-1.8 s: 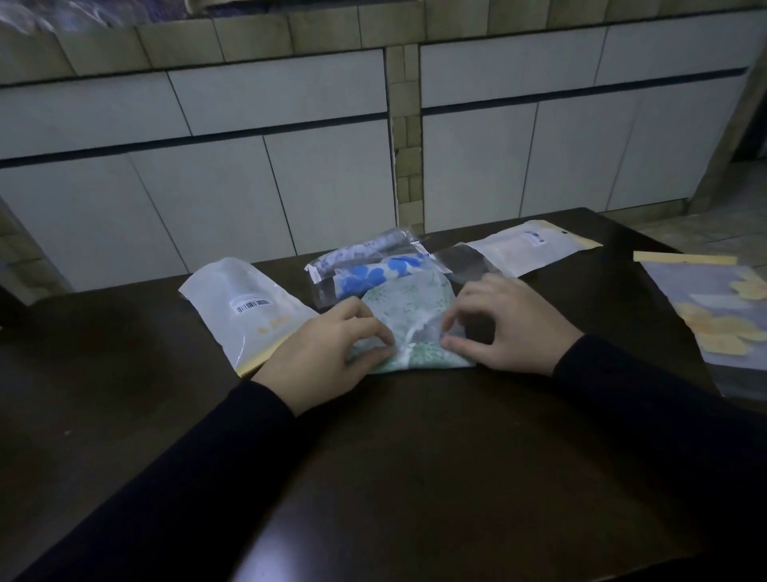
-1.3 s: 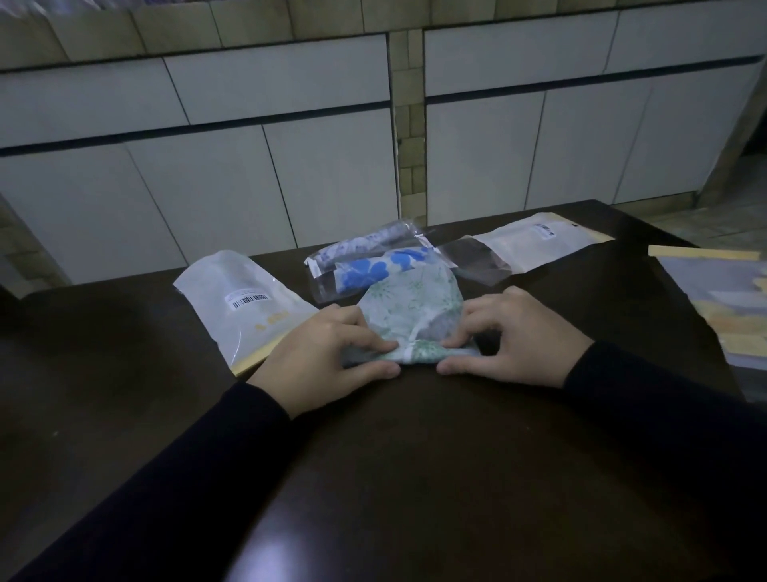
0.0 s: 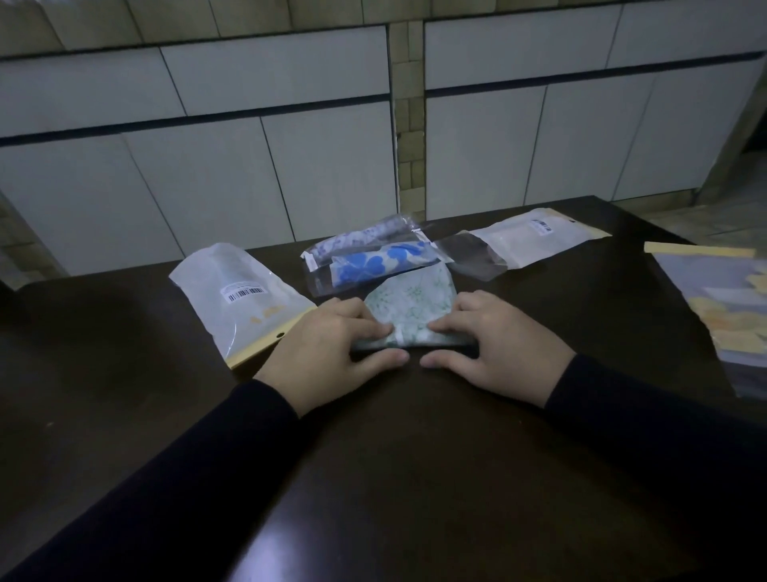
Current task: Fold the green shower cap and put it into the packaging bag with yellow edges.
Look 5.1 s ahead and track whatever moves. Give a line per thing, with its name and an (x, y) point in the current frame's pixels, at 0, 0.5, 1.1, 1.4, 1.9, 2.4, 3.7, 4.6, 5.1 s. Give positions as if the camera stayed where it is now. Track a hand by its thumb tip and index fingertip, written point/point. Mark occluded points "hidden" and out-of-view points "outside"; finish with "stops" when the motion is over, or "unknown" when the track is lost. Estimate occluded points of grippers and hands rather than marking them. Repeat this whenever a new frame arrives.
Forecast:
green shower cap: (411, 310) (412, 307) (416, 316) (418, 316) (421, 323) (424, 323) (428, 325) (453, 323) (560, 317)
left hand: (404, 348)/(394, 326) (397, 336)/(391, 336) (396, 327)/(397, 323) (408, 348)/(396, 319) (399, 320)/(396, 319) (396, 330)/(403, 313) (409, 314)/(419, 295) (448, 334)/(443, 310) (557, 325)/(549, 302)
right hand: (418, 350)/(416, 314) (429, 325)/(423, 324) (431, 316)/(425, 310) (425, 337)/(425, 308) (433, 316)/(436, 312) (438, 311)/(435, 307) (438, 306)/(433, 300) (467, 325)/(459, 295) (705, 329)/(712, 324)

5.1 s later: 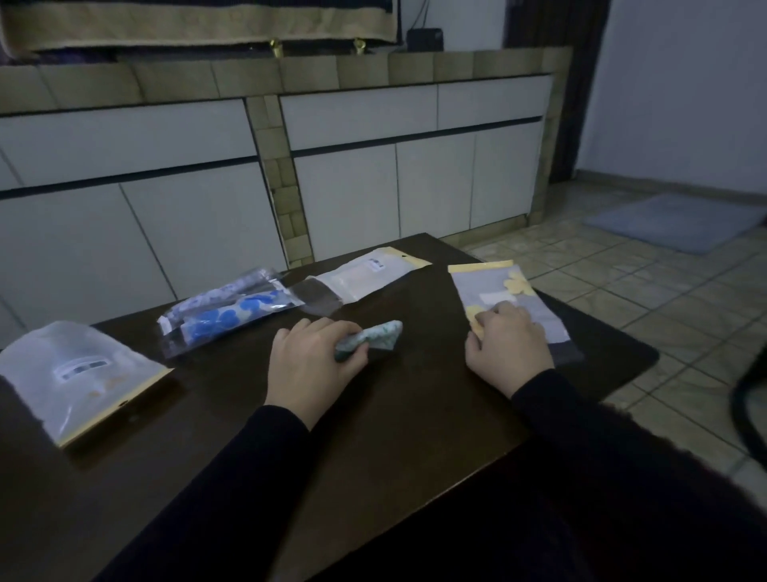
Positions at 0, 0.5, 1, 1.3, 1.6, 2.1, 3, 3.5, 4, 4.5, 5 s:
green shower cap: (369, 337) (377, 341) (370, 342) (371, 343) (338, 331) (300, 329) (289, 337) (287, 354) (269, 364) (281, 368) hidden
yellow-edged packaging bag for the green cap: (506, 302) (490, 302) (491, 300) (484, 298) (359, 263) (375, 318) (424, 335) (403, 336) stops
left hand: (366, 344)/(361, 327) (373, 345)/(368, 331) (368, 346)/(361, 332) (368, 347)/(361, 331) (335, 339)/(327, 320) (296, 336)/(286, 318) (271, 357)/(269, 332) (290, 372)/(294, 351) (251, 362)/(241, 364) (265, 369)/(272, 345) (287, 364)/(285, 356)
right hand: (468, 327)/(478, 322) (471, 317)/(471, 320) (462, 334)/(474, 327) (472, 313)/(468, 318) (389, 270)/(381, 247) (367, 330)/(381, 326) (318, 356)/(319, 338) (300, 361)/(295, 335) (303, 363)/(299, 335) (312, 348)/(293, 328) (307, 361)/(295, 339)

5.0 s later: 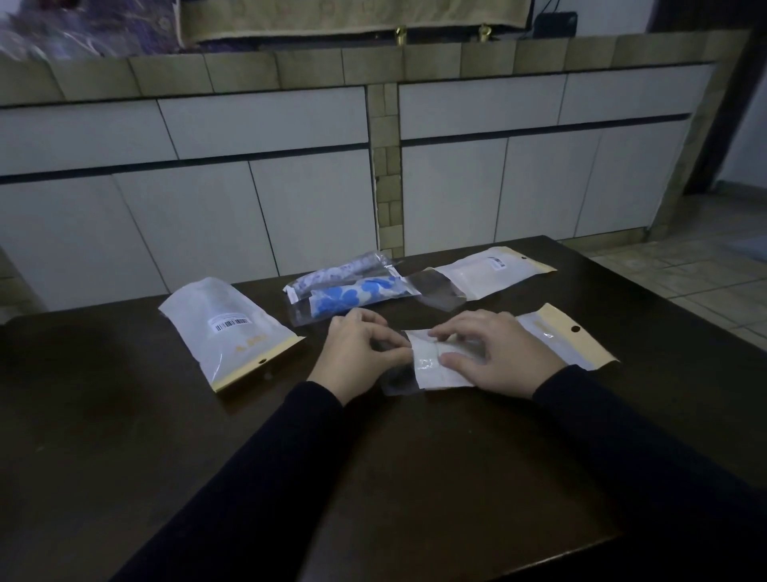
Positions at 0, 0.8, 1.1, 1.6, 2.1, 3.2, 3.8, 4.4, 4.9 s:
yellow-edged packaging bag for the green cap: (521, 346) (454, 362) (458, 390) (428, 412) (404, 415) (431, 407) (417, 412) (403, 400) (384, 374)
left hand: (413, 352)/(413, 345) (401, 351)/(378, 351) (385, 344)/(382, 339) (392, 322)/(350, 303) (378, 337)/(371, 320) (389, 340)/(381, 314) (351, 301)/(374, 338) (381, 334)/(375, 325) (371, 325)/(367, 301)
right hand: (436, 353)/(423, 329) (417, 324)/(426, 327) (394, 332)/(422, 319) (392, 326)/(396, 329) (399, 331)/(388, 311) (398, 310)/(396, 310) (403, 331)/(397, 323) (406, 311)/(396, 325) (401, 318)/(395, 306)

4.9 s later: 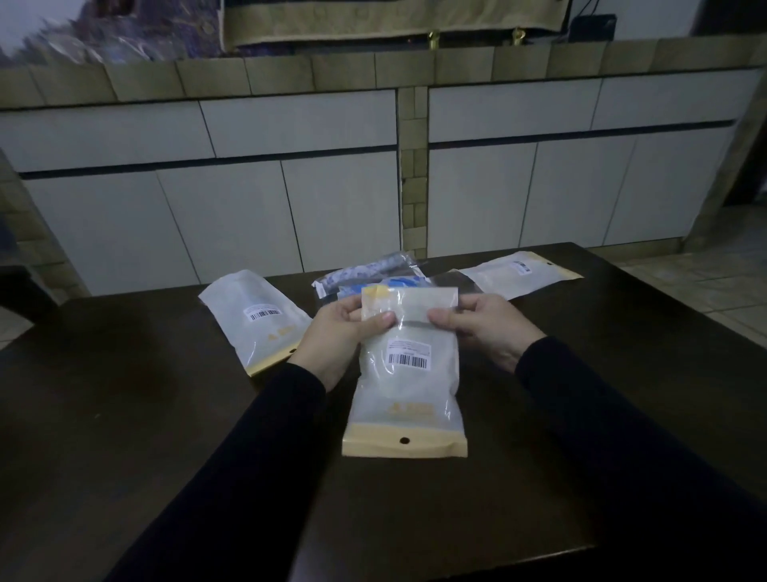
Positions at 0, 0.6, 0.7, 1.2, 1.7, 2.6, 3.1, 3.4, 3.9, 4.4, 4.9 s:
green shower cap: hidden (421, 300) (417, 299) (472, 334) stops
yellow-edged packaging bag for the green cap: (407, 370) (421, 305) (424, 302) (481, 341) (482, 345) (488, 338) stops
yellow-edged bag with blue cap: (255, 319) (255, 319) (255, 319) (255, 319) (255, 319) (267, 322) (298, 352) (321, 371) (336, 378) (323, 395) (328, 386)
left hand: (398, 321)/(394, 299) (386, 337)/(423, 314) (393, 333)/(412, 293) (418, 352)/(402, 325) (406, 345)/(397, 319) (240, 308)/(227, 293) (260, 310)/(241, 268) (296, 311)/(288, 296) (295, 309)/(294, 316) (290, 328)/(290, 314) (306, 335)/(300, 328)
right hand: (427, 316)/(421, 305) (452, 302)/(444, 297) (455, 308)/(455, 292) (503, 345)/(508, 344) (489, 322)/(499, 300) (267, 305)/(276, 279) (287, 274)/(296, 274) (305, 290)/(301, 299) (304, 301)/(307, 299) (321, 313)/(309, 308) (345, 308)/(318, 309)

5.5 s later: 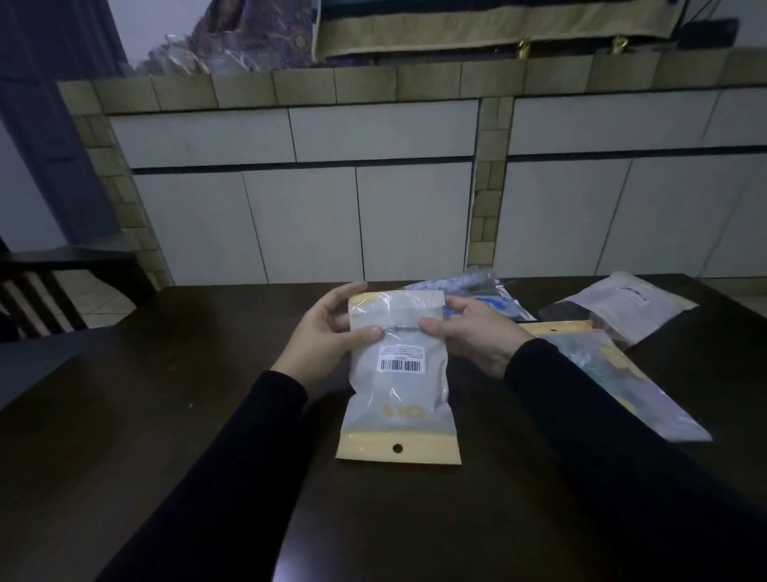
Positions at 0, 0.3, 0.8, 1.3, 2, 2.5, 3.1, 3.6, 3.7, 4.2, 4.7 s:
green shower cap: (596, 362) (596, 362) (596, 362) (596, 362) (539, 399) (550, 419) (542, 431) (544, 439) stops
yellow-edged packaging bag for the green cap: (615, 378) (615, 378) (615, 378) (615, 378) (554, 406) (553, 412) (546, 413) (551, 426) stops
yellow-edged bag with blue cap: (400, 374) (392, 310) (404, 332) (433, 356) (500, 401) (446, 386) (456, 389) stops
yellow-edged bag with pink cap: (626, 306) (626, 306) (626, 306) (626, 306) (626, 306) (626, 306) (620, 309) (641, 325) (647, 324) (614, 331) (603, 340)
left hand: (384, 335)/(369, 288) (363, 299)/(354, 264) (342, 331)/(380, 312) (446, 395)/(440, 345) (539, 450)/(498, 380) (550, 365)/(515, 342) (559, 369)/(528, 337) (581, 358)/(581, 307) (603, 372)/(593, 316) (599, 376)/(599, 308) (595, 354)/(583, 360)
right hand: (417, 325)/(414, 303) (428, 264)/(419, 270) (431, 324)/(422, 312) (456, 331)/(448, 324) (539, 396)/(513, 355) (585, 366)/(553, 338) (614, 346)/(596, 341) (685, 339)/(678, 331) (701, 338)/(693, 327) (667, 348)/(660, 340) (632, 368)/(632, 372)

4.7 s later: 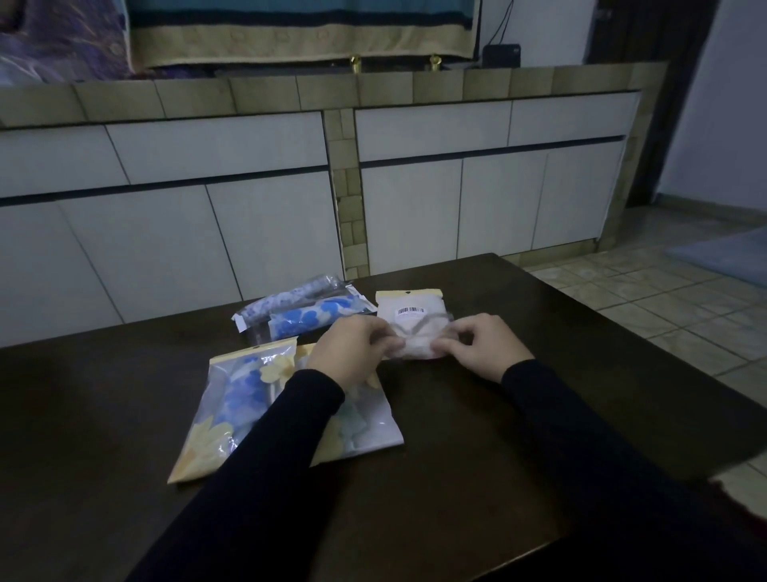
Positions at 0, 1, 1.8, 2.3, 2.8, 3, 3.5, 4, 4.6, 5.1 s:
green shower cap: (351, 420) (351, 420) (351, 420) (351, 420) (335, 439) (336, 432) (333, 391) (318, 397) (318, 397) hidden
yellow-edged packaging bag for the green cap: (357, 410) (357, 410) (357, 410) (357, 410) (334, 417) (333, 414) (339, 382) (337, 394) stops
yellow-edged bag with blue cap: (235, 404) (235, 404) (235, 404) (235, 404) (235, 404) (235, 404) (235, 404) (220, 413) (295, 399) (287, 408)
yellow-edged bag with pink cap: (413, 323) (424, 283) (396, 292) (387, 293) (423, 342) (414, 355) (428, 364) (401, 353) (414, 344) (431, 339)
left hand: (402, 337)/(396, 344) (405, 307)/(389, 308) (379, 295)/(351, 285) (371, 299)/(379, 305) (386, 431)/(367, 346) (382, 403)/(355, 336) (353, 351)/(346, 312) (274, 378)/(250, 358) (306, 360)/(279, 351) (225, 336)/(243, 327)
right hand: (432, 342)/(436, 346) (418, 309)/(437, 303) (413, 302)/(410, 306) (404, 306)/(413, 292) (431, 330)/(442, 332) (422, 339)/(433, 350) (427, 351)/(443, 360) (385, 347)/(415, 338) (406, 343)/(425, 330) (304, 313)/(301, 302)

